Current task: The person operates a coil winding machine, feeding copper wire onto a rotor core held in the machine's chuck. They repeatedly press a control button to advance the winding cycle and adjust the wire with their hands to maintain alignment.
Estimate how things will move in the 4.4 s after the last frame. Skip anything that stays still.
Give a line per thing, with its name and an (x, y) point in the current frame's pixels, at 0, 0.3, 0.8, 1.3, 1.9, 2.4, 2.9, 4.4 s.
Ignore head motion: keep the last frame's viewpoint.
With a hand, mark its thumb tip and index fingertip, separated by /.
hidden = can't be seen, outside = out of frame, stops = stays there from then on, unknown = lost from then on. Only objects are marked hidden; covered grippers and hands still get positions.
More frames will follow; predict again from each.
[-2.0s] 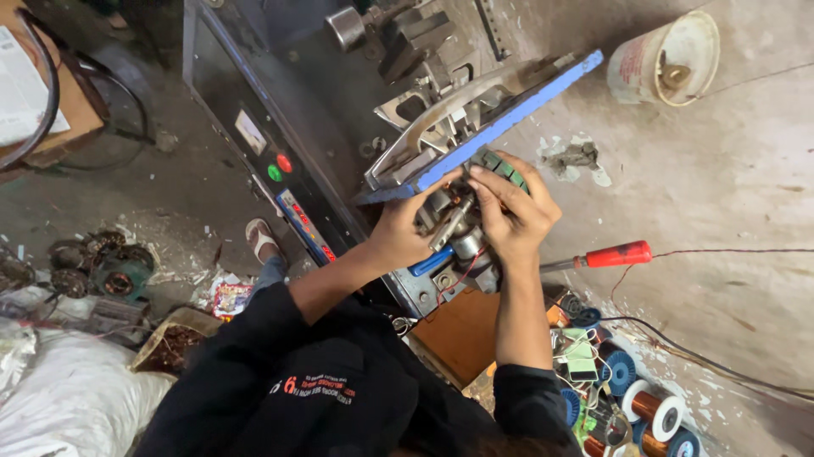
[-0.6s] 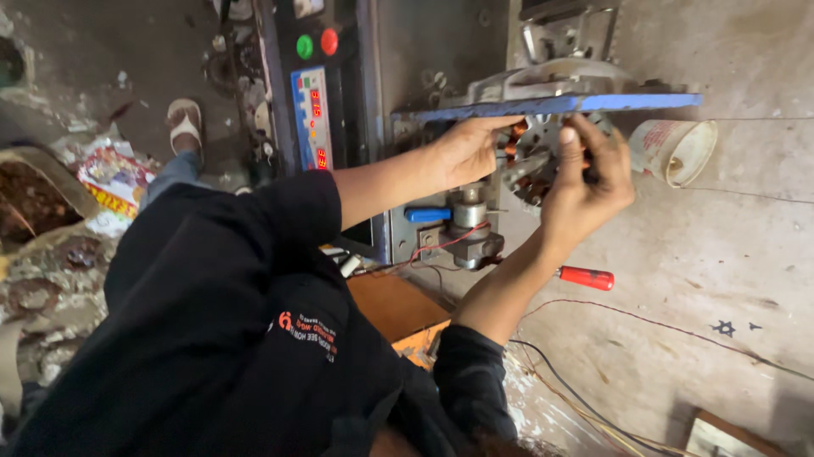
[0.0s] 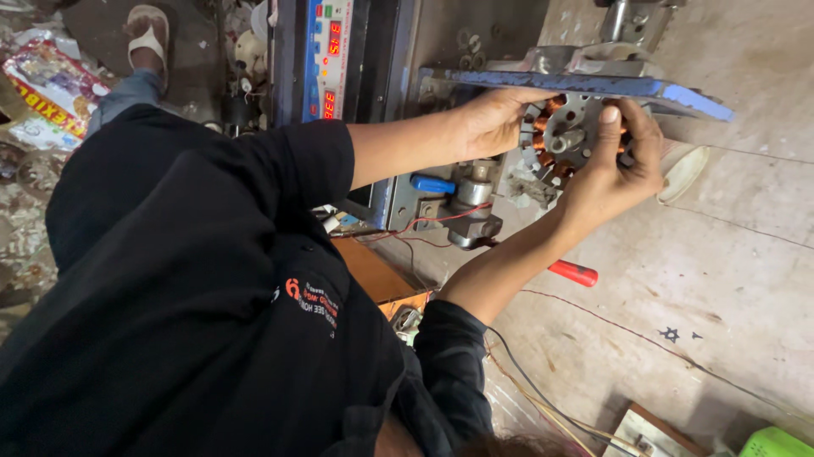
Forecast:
round rotor core with copper windings and steel shaft: (576, 136) (581, 137) (585, 135) (587, 134) (593, 137) (596, 134) stops
left hand: (554, 90)/(561, 97) (555, 89)/(568, 94) (315, 33)/outside (300, 52)/(317, 2) (559, 104)/(566, 87) (578, 99)/(586, 90) (580, 104)/(591, 96) (572, 95)/(581, 84)
right hand: (609, 109)/(623, 100) (606, 103)/(625, 100) (597, 110)/(625, 102) (603, 105)/(626, 95) (617, 103)/(646, 100) (623, 100)/(653, 91) (626, 98)/(655, 89) (641, 120)/(675, 102)

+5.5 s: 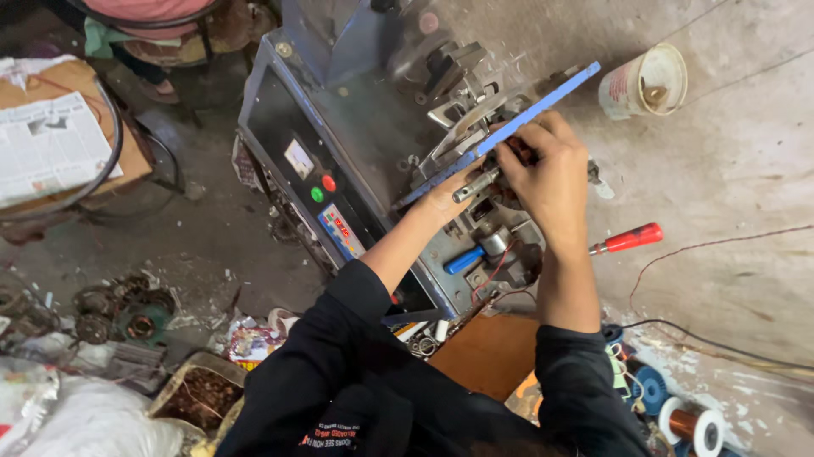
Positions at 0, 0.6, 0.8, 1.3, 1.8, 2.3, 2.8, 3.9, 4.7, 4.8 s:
round rotor core with copper windings and steel shaft: (518, 157) (513, 151) (506, 150) (511, 137) (513, 122) (512, 122) (513, 131) stops
right hand: (500, 144)/(504, 125) (495, 143)/(494, 119) (491, 139)/(492, 114) (491, 132)/(493, 108) (489, 126)/(494, 98) (487, 127)/(493, 100) (494, 135)/(493, 105) stops

